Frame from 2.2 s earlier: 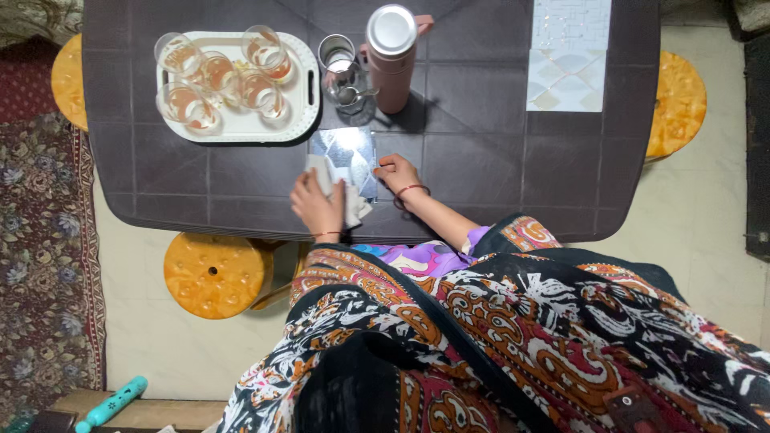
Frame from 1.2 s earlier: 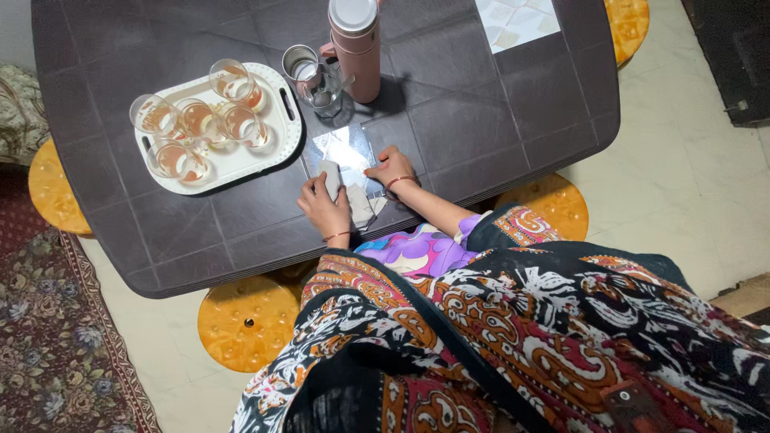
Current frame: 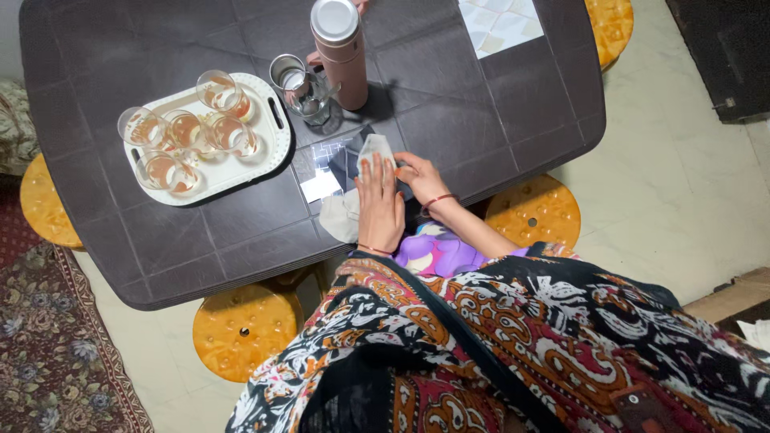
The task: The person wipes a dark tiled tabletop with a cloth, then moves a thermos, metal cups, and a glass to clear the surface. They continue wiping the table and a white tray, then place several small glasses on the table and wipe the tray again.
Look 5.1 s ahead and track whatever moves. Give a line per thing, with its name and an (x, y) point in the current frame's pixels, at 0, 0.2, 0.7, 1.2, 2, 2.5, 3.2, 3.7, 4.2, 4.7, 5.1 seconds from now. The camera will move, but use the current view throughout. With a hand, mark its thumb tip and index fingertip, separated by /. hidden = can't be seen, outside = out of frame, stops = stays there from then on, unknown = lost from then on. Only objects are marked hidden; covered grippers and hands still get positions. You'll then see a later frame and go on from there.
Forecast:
light grey cloth: (356, 186) (337, 171) (355, 158) (394, 161) (342, 184) stops
blue-grey diamond-patterned tile: (359, 162) (386, 173) (408, 151) (417, 132) (420, 145) stops
left hand: (394, 191)/(383, 159) (364, 180)/(352, 146) (394, 171)/(394, 132) (396, 145)/(391, 112) (336, 185)/(314, 149) (645, 245)/(702, 158) (500, 341)/(490, 252) outside (626, 398)/(639, 327) (422, 360)/(413, 318) outside/(302, 397)
right hand: (397, 171)/(390, 158) (412, 167)/(403, 154) (435, 147)/(426, 135) (442, 126)/(431, 116) (621, 147)/(616, 131) (662, 236)/(664, 120) (628, 331)/(620, 263) (710, 372)/(708, 284) (620, 368)/(602, 316) (502, 296)/(503, 262) (409, 333)/(421, 325)

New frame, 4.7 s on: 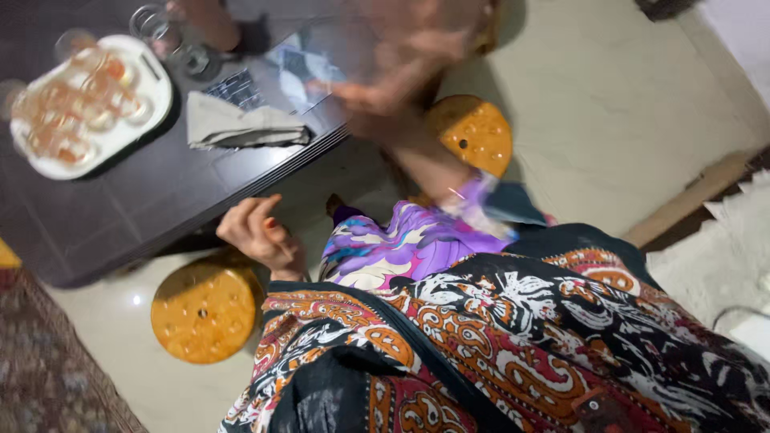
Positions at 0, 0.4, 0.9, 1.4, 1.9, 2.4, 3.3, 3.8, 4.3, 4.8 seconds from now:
left hand: (272, 224)/(273, 198) (179, 330)/(176, 299) (226, 146)/(213, 141) (139, 173)/(131, 167) (165, 129)/(132, 119) (153, 145)/(131, 138) (162, 157)/(149, 149) (162, 160)/(152, 151) (209, 135)/(184, 122) (144, 163)/(169, 137)
right hand: (335, 140)/(330, 107) (333, 258)/(346, 248) (300, 123)/(313, 131) (336, 20)/(336, 13) (232, 151)/(211, 123) (230, 151)/(211, 123) (229, 151)/(209, 122) (227, 140)/(209, 113) (247, 83)/(228, 92) (248, 87)/(232, 94)

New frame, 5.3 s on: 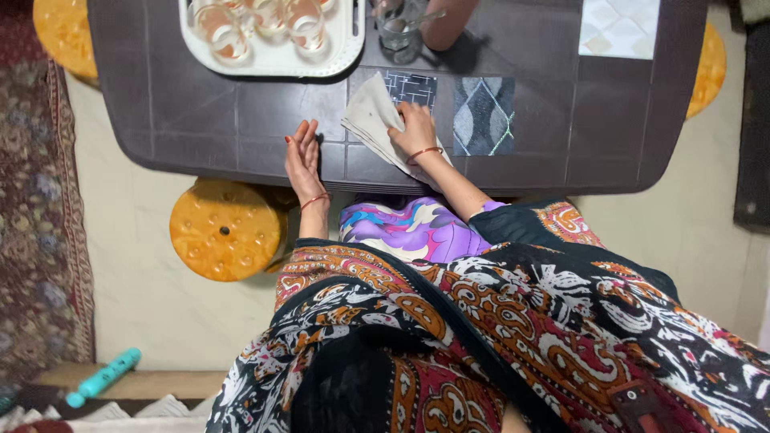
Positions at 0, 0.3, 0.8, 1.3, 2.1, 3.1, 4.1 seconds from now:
light grey cloth: (383, 125) (343, 161) (277, 338) (262, 332) (376, 180) stops
left hand: (287, 140)/(304, 124) (267, 218)/(268, 224) (309, 427)/(300, 401) outside (370, 307)/(367, 311) (338, 425)/(338, 425) (326, 431)/(326, 432)
right hand: (387, 131)/(395, 111) (347, 170)/(340, 151) (284, 339)/(267, 334) (269, 329)/(256, 318) (379, 165)/(378, 152) (378, 178)/(379, 142) (376, 180)/(378, 143)

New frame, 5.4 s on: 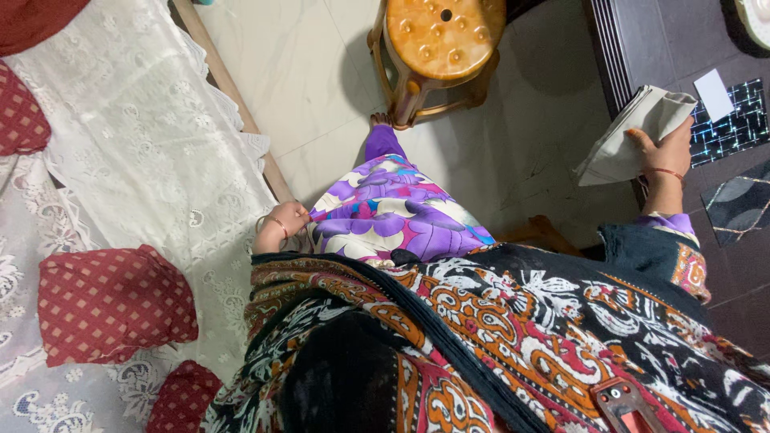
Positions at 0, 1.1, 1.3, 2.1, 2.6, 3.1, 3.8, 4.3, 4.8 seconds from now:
light grey cloth: (632, 133) (633, 133) (633, 133) (619, 129) (661, 143) (733, 128) outside outside outside
blue-grey diamond-patterned tile: (740, 204) (740, 204) (740, 204) (740, 204) (740, 204) (743, 204) (756, 200) outside outside
left hand: (308, 217)/(306, 219) (323, 229)/(319, 230) (326, 226)/(323, 226) (429, 169)/(426, 157) (641, 177)/(660, 148) (749, 128)/outside outside outside outside
right hand: (625, 134)/(676, 117) (627, 133)/(677, 114) (628, 133)/(678, 114) (621, 130)/(667, 116) (688, 150)/(667, 143) (743, 214)/(769, 236) outside/(746, 229) outside outside

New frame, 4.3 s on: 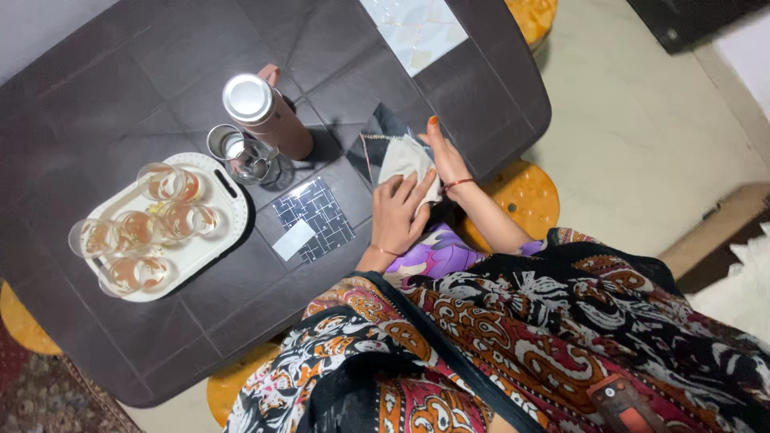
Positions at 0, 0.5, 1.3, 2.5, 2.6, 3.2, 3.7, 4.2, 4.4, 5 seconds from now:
light grey cloth: (408, 168) (362, 159) (373, 182) stops
blue-grey diamond-patterned tile: (389, 147) (411, 110) (338, 46) (336, 21) (337, 21) (335, 16) stops
left hand: (422, 198)/(425, 164) (353, 157)/(345, 144) (388, 214)/(366, 190) stops
right hand: (437, 122)/(422, 137) (435, 89)/(425, 102) (343, 94)/(341, 60) (337, 71)/(338, 33) (337, 71)/(338, 34) (336, 72)/(338, 27) (335, 72)/(338, 28) (337, 72)/(340, 29) (336, 72)/(339, 29) (344, 80)/(344, 34)

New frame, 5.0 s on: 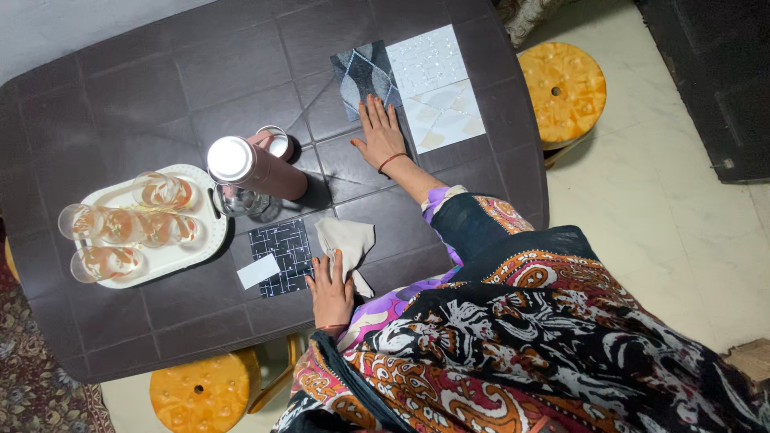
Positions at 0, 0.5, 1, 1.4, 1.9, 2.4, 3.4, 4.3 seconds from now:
blue-grey diamond-patterned tile: (366, 79) (326, 91) (331, 94) (346, 85) (359, 81) stops
right hand: (353, 140)/(364, 101) (317, 130)/(315, 99) (338, 133)/(328, 109) (344, 124)/(339, 97) (346, 124)/(350, 93) (347, 124)/(352, 92) (345, 125)/(352, 93) (419, 142)/(437, 116)

